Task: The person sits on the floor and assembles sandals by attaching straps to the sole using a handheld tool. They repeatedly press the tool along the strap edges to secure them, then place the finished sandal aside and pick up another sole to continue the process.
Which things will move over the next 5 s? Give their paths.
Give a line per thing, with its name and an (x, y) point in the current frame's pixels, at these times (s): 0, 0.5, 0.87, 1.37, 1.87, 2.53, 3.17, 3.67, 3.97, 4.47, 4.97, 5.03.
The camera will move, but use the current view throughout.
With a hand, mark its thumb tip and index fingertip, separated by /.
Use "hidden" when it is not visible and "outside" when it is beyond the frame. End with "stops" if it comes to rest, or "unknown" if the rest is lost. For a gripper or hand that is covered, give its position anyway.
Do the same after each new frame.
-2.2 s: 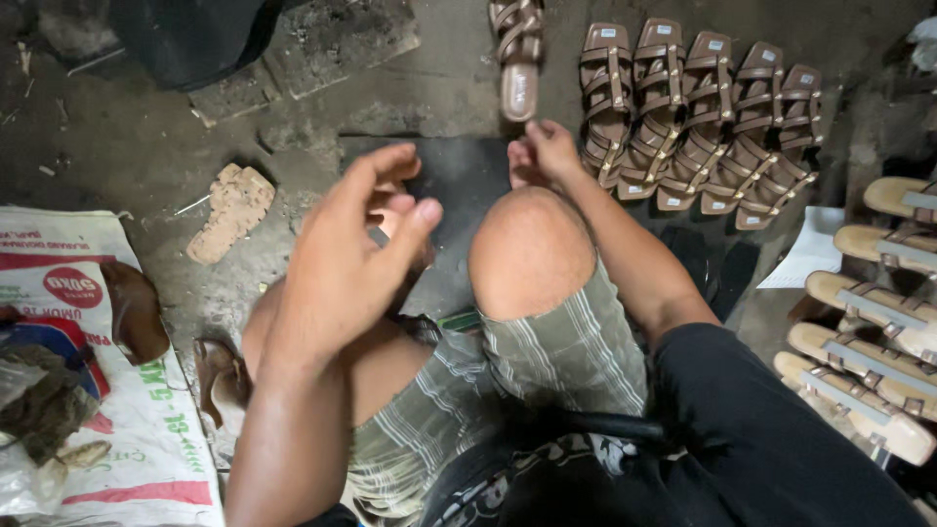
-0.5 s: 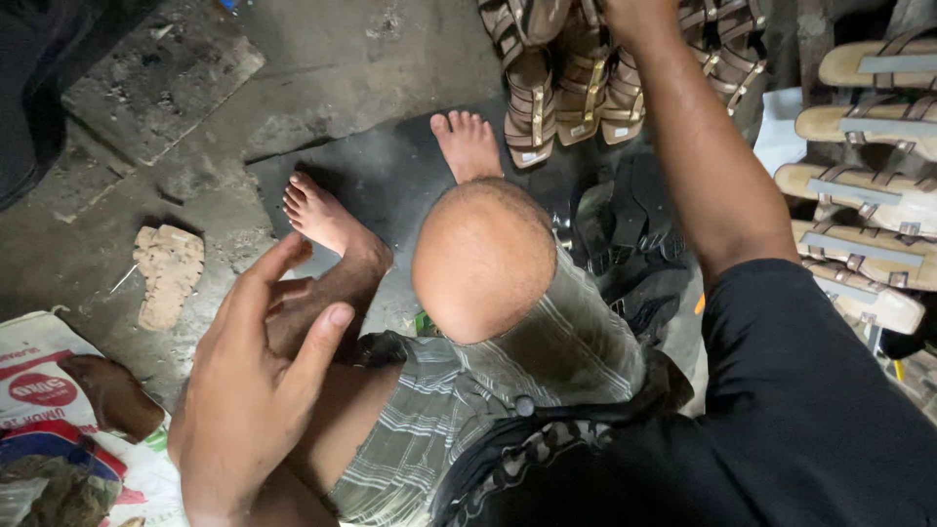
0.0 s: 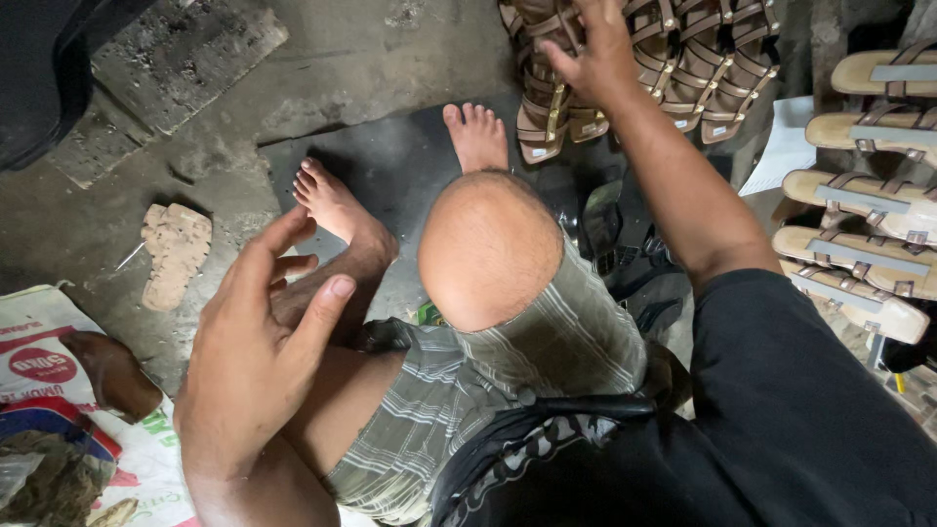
left hand: (346, 282)/(296, 211) (347, 282)/(297, 216) (375, 286)/(324, 196) outside outside outside outside outside outside outside outside outside
right hand: (536, 39)/outside (529, 46)/outside (549, 5)/outside unknown

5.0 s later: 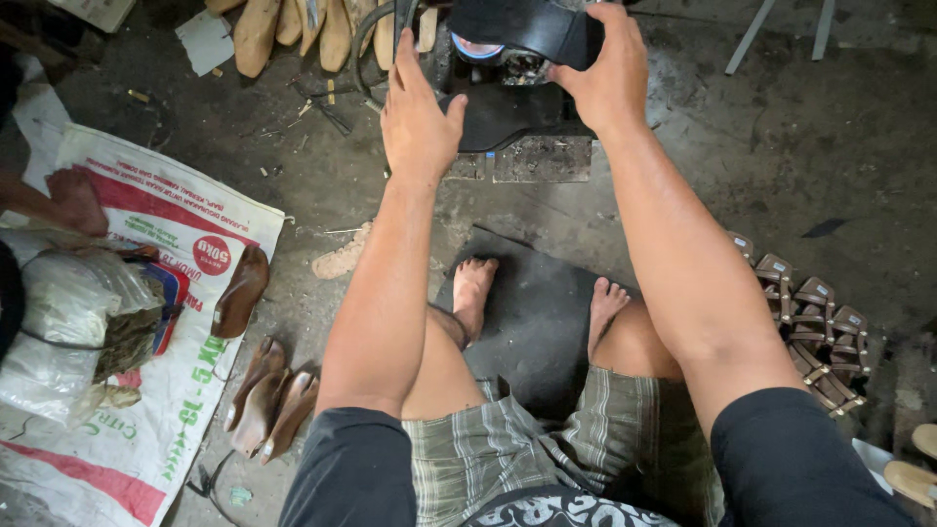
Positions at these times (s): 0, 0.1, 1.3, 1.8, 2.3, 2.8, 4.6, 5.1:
black rubber sole: (520, 26) (522, 26) (457, 60) (456, 101) (610, 390) (612, 393) (679, 400) (679, 400)
left hand: (463, 96)/(400, 21) (461, 100)/(402, 23) (453, 93)/(423, 52) (469, 123)/(435, 78) (576, 365)/(574, 364) (581, 366)/(573, 352) (688, 257)/(648, 196) (677, 260)/(640, 216)
right hand: (550, 69)/(592, 3) (553, 67)/(595, 1) (572, 63)/(610, 5) (855, 146)/(891, 146) unknown

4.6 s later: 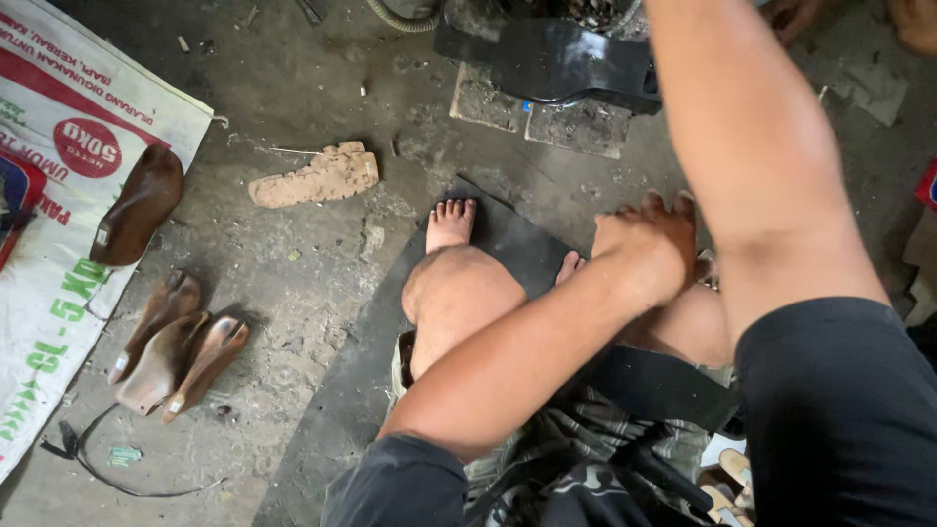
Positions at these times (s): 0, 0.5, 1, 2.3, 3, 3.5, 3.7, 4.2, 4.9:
black rubber sole: (659, 389) (659, 389) (659, 389) (711, 423) (654, 523) outside outside outside (622, 472)
tan sandal upper with studded straps: hidden hidden (640, 168) (661, 517) outside outside outside outside (701, 494)
left hand: (710, 266)/(677, 197) (708, 270)/(671, 217) (653, 108)/(598, 16) (652, 441)/(667, 404) (654, 523)/(701, 471) outside/(709, 490) outside/(709, 490) outside/(710, 490) (573, 454)/(568, 386)

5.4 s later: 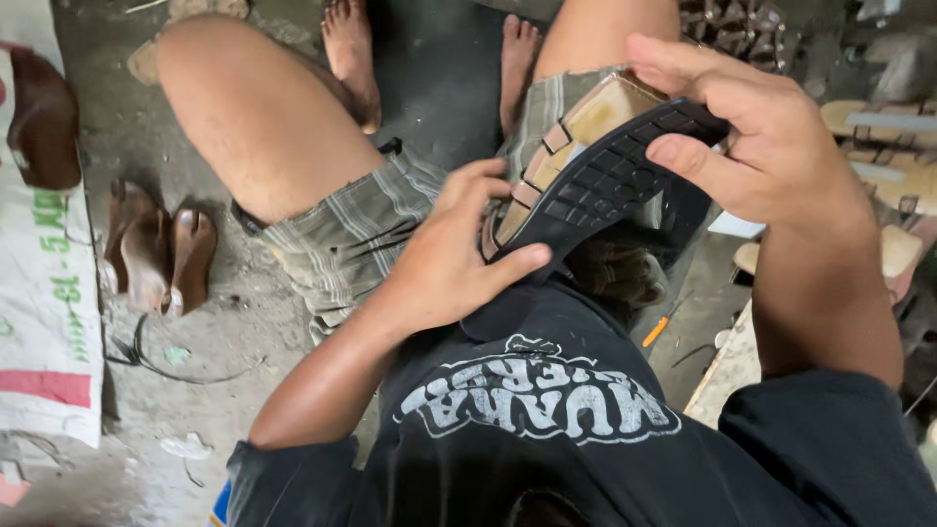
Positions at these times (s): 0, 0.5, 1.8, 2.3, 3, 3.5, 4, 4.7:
black rubber sole: (600, 187) (594, 166) (606, 200) (605, 232) (558, 208) (508, 182) (508, 103) (544, 130)
tan sandal upper with studded straps: (571, 143) (570, 130) (607, 148) (585, 185) (553, 156) (519, 152) (490, 148) (492, 86)
left hand: (545, 252)/(512, 181) (541, 226)/(521, 211) (573, 184)/(580, 116) (591, 251)/(596, 198) (522, 192)/(523, 161) (437, 106)/(416, 45) (361, 70)/(340, 46) (615, 367)/(642, 311)
right hand: (659, 147)/(660, 94) (649, 132)/(665, 109) (644, 168)/(642, 148) (625, 229)/(637, 202) (633, 171)/(638, 153) (631, 180)/(656, 135) (612, 134)/(652, 70) (639, 114)/(660, 61)

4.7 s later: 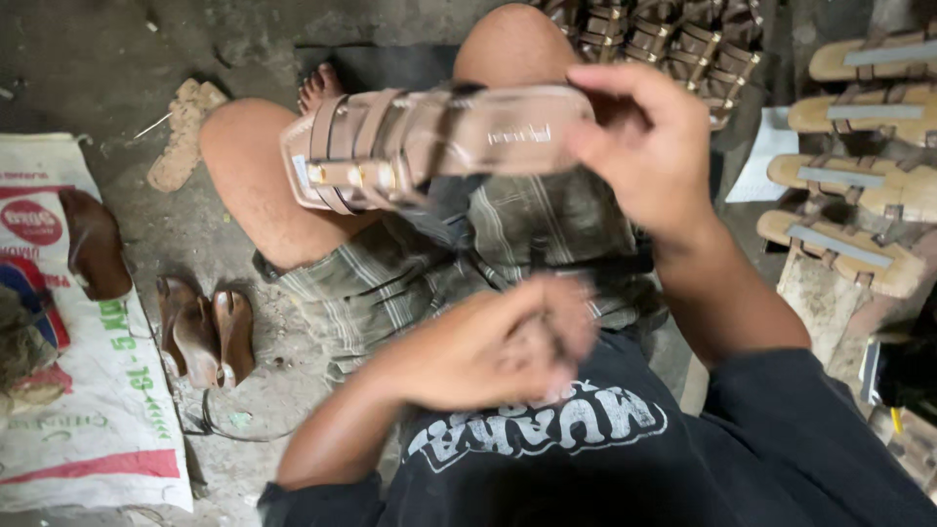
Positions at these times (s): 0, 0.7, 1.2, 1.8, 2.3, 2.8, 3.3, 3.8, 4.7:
black rubber sole: (481, 177) (519, 191) (538, 215) (533, 221) (525, 230) (522, 230) (523, 246) (520, 250) (513, 258)
tan sandal upper with studded straps: (432, 143) (422, 164) (457, 177) (451, 176) (448, 178) (452, 185) (458, 189) (456, 191) (448, 191)
black-handled hand tool: (600, 268) (603, 240) (639, 287) (626, 281) (620, 278) (618, 261) (608, 265) (603, 247) (593, 210)
left hand: (583, 386)/(601, 327) (512, 256)/(514, 218) (549, 265)/(543, 242) (546, 271)/(523, 229) (538, 275)/(512, 227) (538, 279)/(516, 243) (534, 287)/(514, 253) (518, 274)/(512, 258) (499, 265)/(505, 252)
right hand: (571, 136)/(580, 83) (598, 243)/(599, 185) (585, 274)/(588, 255) (571, 274)/(574, 256) (564, 279)/(565, 261) (566, 274)/(559, 259) (557, 278)/(550, 263) (553, 271)/(542, 255) (541, 248)/(527, 234)

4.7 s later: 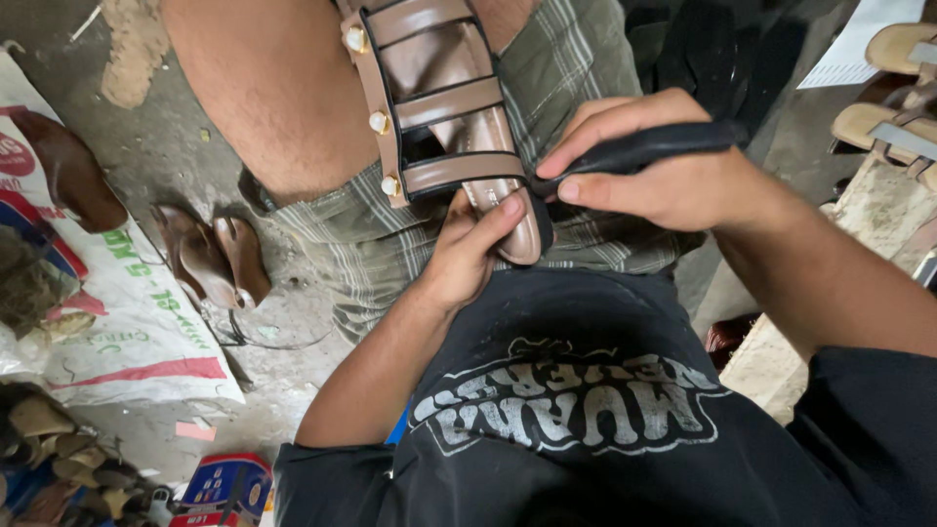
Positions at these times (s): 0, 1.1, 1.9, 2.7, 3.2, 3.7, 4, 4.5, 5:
black rubber sole: (530, 190) (424, 262) (478, 281) (462, 273) (416, 239) (397, 226) (391, 229) (378, 220) (110, 130)
tan sandal upper with studded straps: (447, 102) (441, 328) (471, 331) (467, 317) (439, 299) (434, 291) (430, 290) (422, 287) (318, 110)
black-handled hand tool: (644, 149) (772, 205) (693, 319) (658, 310) (609, 253) (588, 249) (585, 254) (563, 252) (581, 240)
left hand: (513, 202)/(521, 179) (466, 318)/(425, 216) (524, 325)/(485, 244) (517, 307)/(454, 239) (470, 266)/(407, 203) (460, 263)/(387, 206) (456, 263)/(378, 205) (446, 256)/(354, 204) (105, 239)/(161, 169)
right hand: (566, 193)/(548, 173) (667, 187)/(669, 145) (578, 309)/(582, 265) (546, 289)/(548, 277) (511, 243)/(506, 227) (484, 240)/(481, 223) (483, 249)/(481, 233) (468, 246)/(461, 231) (705, 57)/outside

